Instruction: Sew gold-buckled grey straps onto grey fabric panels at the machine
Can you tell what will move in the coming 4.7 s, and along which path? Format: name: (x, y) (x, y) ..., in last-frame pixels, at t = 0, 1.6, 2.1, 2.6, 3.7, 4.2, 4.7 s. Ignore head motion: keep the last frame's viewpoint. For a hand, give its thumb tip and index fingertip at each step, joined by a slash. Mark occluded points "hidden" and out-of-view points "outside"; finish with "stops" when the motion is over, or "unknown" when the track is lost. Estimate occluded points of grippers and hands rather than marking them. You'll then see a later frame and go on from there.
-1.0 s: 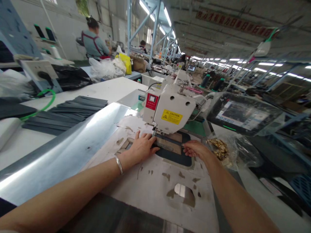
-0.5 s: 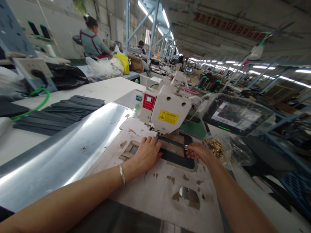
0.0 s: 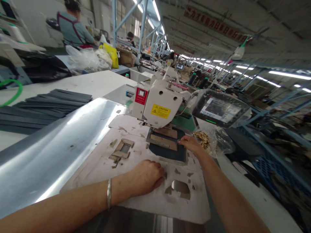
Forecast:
stack of grey fabric panels: (242, 142) (243, 144) (240, 140) (261, 144) (181, 180) (188, 189) (197, 200)
left hand: (161, 179)/(158, 180) (165, 174)/(161, 178) (166, 174)/(161, 180) (166, 175)/(162, 179) (174, 184)/(174, 170) unknown
right hand: (179, 142)/(182, 143) (257, 150)/(258, 154) (250, 141)/(255, 145) (277, 153)/(281, 154) (169, 195)/(202, 181) unknown

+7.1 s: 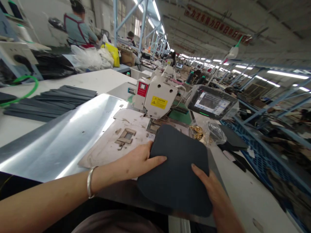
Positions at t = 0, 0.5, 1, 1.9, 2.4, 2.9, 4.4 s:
stack of grey fabric panels: (177, 170) (159, 179) (160, 183) stops
grey fabric panel: hidden hidden (177, 180) (185, 141) (176, 139) (166, 136) (164, 135)
left hand: (165, 159)/(163, 150) (149, 153)/(147, 141) (161, 180)/(157, 174) (160, 147)/(162, 144) (146, 143)/(152, 143) (145, 141)/(153, 142) (143, 141)/(151, 141)
right hand: (192, 165)/(190, 159) (178, 172)/(186, 159) (177, 175)/(189, 160) (195, 133)/(195, 131) unknown

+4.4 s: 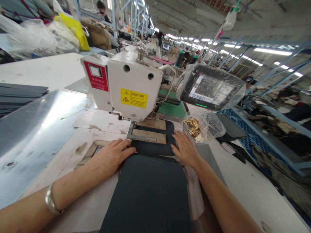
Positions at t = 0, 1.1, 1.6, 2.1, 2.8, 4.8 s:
left hand: (123, 154)/(136, 151) (122, 156)/(135, 152) (122, 156)/(135, 152) (123, 155)/(136, 153) (124, 155)/(136, 152) (47, 120)/(61, 114)
right hand: (172, 145)/(171, 137) (182, 162)/(171, 153) (188, 150)/(182, 143) (207, 121)/(211, 120) (220, 126)/(226, 126) (163, 132)/(164, 131)

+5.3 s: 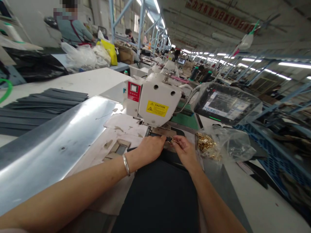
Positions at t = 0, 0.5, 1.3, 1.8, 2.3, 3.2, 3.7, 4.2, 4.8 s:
grey fabric strap: (158, 136) (153, 141) (167, 140) (166, 139) (168, 139) (169, 140) (169, 140) (169, 140) (166, 139)
gold buckle: (173, 139) (173, 141) (177, 142) (177, 142) (178, 141) (179, 143) stops
left hand: (161, 142)/(163, 141) (167, 144)/(169, 142) (167, 151)/(170, 140) (166, 152)/(168, 140) (166, 151)/(168, 140) (166, 151)/(168, 140) (166, 151)/(168, 140) (166, 151)/(168, 140) (169, 153)/(172, 142)

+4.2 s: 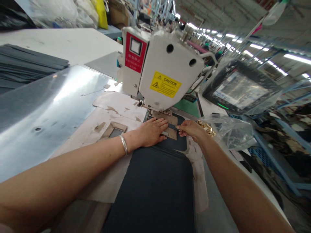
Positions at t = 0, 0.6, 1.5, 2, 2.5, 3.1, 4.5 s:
grey fabric panel: (168, 131) (168, 131) (167, 131) (154, 128) (139, 120) (156, 124) (188, 132)
grey fabric strap: (169, 126) (166, 125) (165, 125) (151, 119) (137, 113) (153, 117) (184, 127)
gold buckle: (178, 130) (178, 131) (179, 131) (167, 125) (153, 119) (169, 123) (205, 126)
left hand: (166, 137)/(169, 126) (169, 139)/(173, 128) (154, 132)/(150, 121) (140, 127)/(135, 117) (125, 120)/(121, 110) (138, 124)/(138, 115) (145, 136)/(137, 140)
right hand: (173, 127)/(181, 127) (174, 127)/(179, 129) (177, 129)/(179, 130) (166, 125)/(167, 126) (151, 118)/(153, 120) (167, 122)/(169, 123) (197, 128)/(200, 130)

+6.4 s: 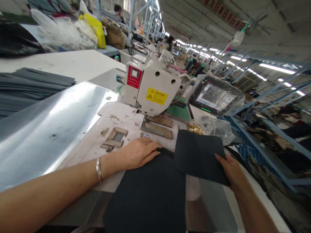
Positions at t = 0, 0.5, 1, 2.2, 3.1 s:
grey fabric panel: (201, 156) (165, 134) (164, 133) (162, 133) (162, 135)
left hand: (158, 154)/(162, 148) (139, 142)/(147, 145) (139, 143)/(148, 145) (137, 143)/(145, 144) (141, 147)/(144, 146)
right hand: (213, 154)/(209, 150) (177, 131)/(176, 132) (175, 129)/(175, 130) (174, 151)/(172, 140) (175, 153)/(171, 144)

